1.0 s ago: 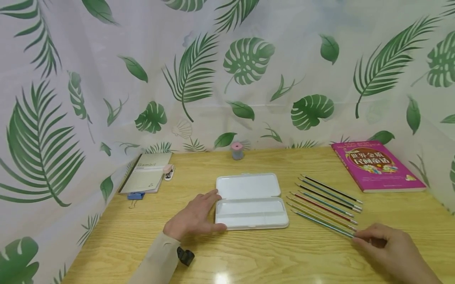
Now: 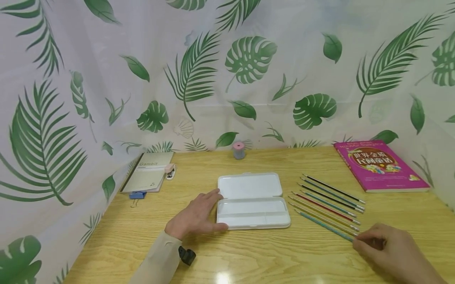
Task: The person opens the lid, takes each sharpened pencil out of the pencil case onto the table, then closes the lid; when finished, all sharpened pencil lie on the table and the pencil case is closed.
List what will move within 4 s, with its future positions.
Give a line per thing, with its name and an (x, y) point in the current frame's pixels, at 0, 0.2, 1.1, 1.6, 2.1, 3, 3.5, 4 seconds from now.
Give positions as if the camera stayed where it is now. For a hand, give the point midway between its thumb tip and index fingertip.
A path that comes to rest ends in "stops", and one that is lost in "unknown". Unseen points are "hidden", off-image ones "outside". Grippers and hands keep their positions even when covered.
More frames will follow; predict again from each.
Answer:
white plastic pencil case: (252, 200) (252, 200) (252, 200) (252, 200) (250, 198) (251, 202) (252, 210) (253, 210)
left hand: (233, 205) (233, 205) (231, 205) (231, 204) (232, 201) (230, 195) (233, 197) (235, 206)
right hand: (348, 232) (344, 221) (284, 168) (275, 171) (277, 166) (284, 175) (285, 191) (281, 207)

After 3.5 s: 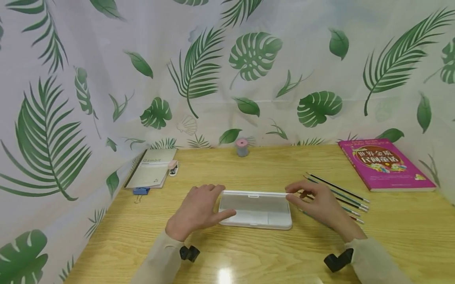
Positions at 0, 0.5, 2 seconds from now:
right hand: (289, 190) (284, 206) (281, 200)

